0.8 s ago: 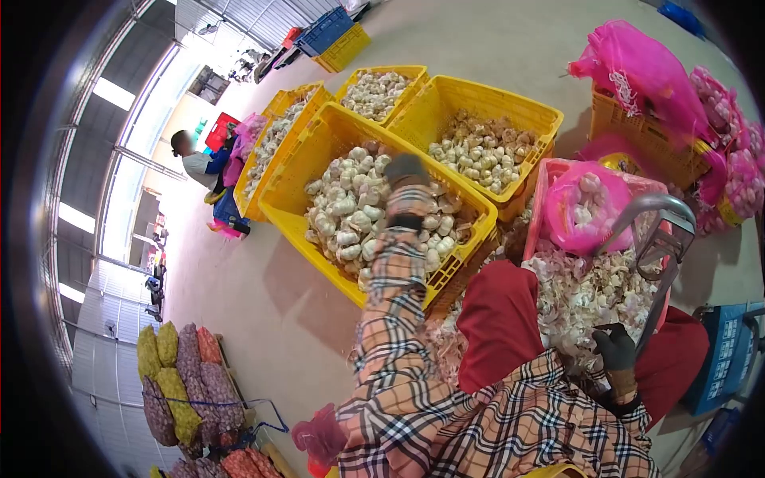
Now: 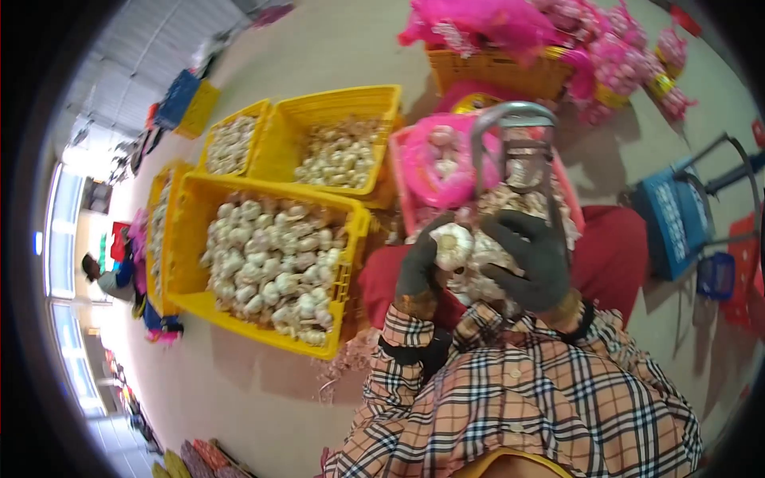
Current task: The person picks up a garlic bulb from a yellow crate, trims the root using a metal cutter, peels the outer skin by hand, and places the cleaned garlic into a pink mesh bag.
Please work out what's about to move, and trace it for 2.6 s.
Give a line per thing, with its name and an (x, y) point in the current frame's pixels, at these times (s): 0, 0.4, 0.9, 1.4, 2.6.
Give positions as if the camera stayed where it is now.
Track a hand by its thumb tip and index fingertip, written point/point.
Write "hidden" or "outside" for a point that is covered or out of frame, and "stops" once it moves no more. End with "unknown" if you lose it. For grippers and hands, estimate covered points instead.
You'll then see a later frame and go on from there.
white garlic bulb: (451, 246) (498, 237) (520, 215) (521, 210) (510, 191)
left hand: (428, 241)/(445, 218) (509, 262)/(496, 213) (526, 229)/(515, 198) (516, 214)/(520, 203) (491, 178)/(506, 174)
right hand: (490, 268)/(487, 229) (553, 223)/(562, 211) (550, 247)/(554, 253) (555, 253)/(558, 259) (549, 241)/(550, 247)

